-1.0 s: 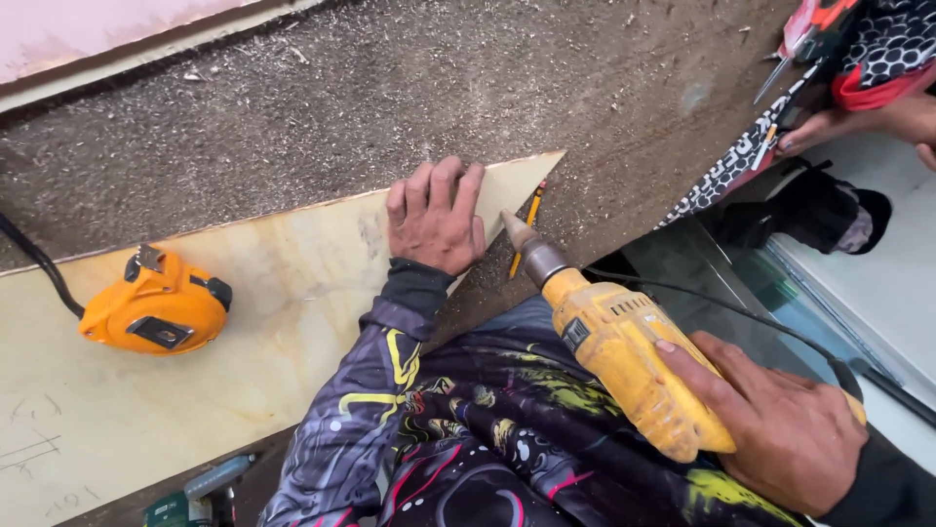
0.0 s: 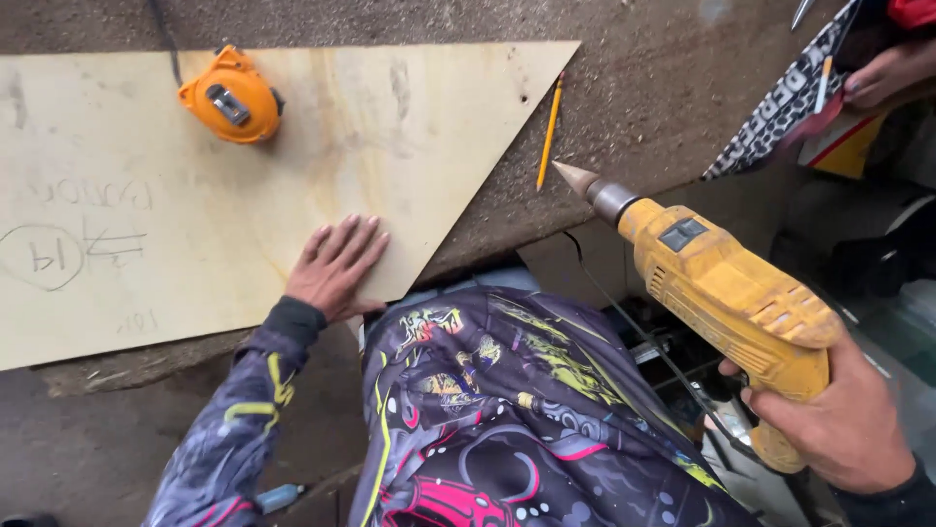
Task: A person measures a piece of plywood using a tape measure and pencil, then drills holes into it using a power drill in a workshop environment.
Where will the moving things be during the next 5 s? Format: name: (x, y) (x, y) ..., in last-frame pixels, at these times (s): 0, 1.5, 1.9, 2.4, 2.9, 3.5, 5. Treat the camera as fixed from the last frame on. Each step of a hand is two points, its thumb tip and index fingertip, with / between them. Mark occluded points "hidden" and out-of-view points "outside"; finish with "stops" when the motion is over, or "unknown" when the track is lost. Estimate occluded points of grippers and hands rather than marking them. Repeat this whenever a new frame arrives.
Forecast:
yellow power drill: (717, 285) (511, 304) (481, 305) (500, 300) (509, 292) (500, 264) (696, 51)
orange tape measure: (233, 100) (233, 100) (233, 100) (233, 100) (233, 100) (233, 100) (632, 96)
left hand: (388, 308)/(388, 233) (425, 189)/(404, 113) (401, 190)/(401, 110) (397, 185)/(400, 110) (388, 173)/(395, 106) (395, 178)/(397, 107) (601, 134)/(629, 66)
right hand: (743, 389)/(763, 316) (556, 405)/(556, 287) (556, 419)/(506, 292) (573, 397)/(529, 274) (604, 385)/(536, 266) (604, 340)/(518, 238) (676, 106)/(700, 94)

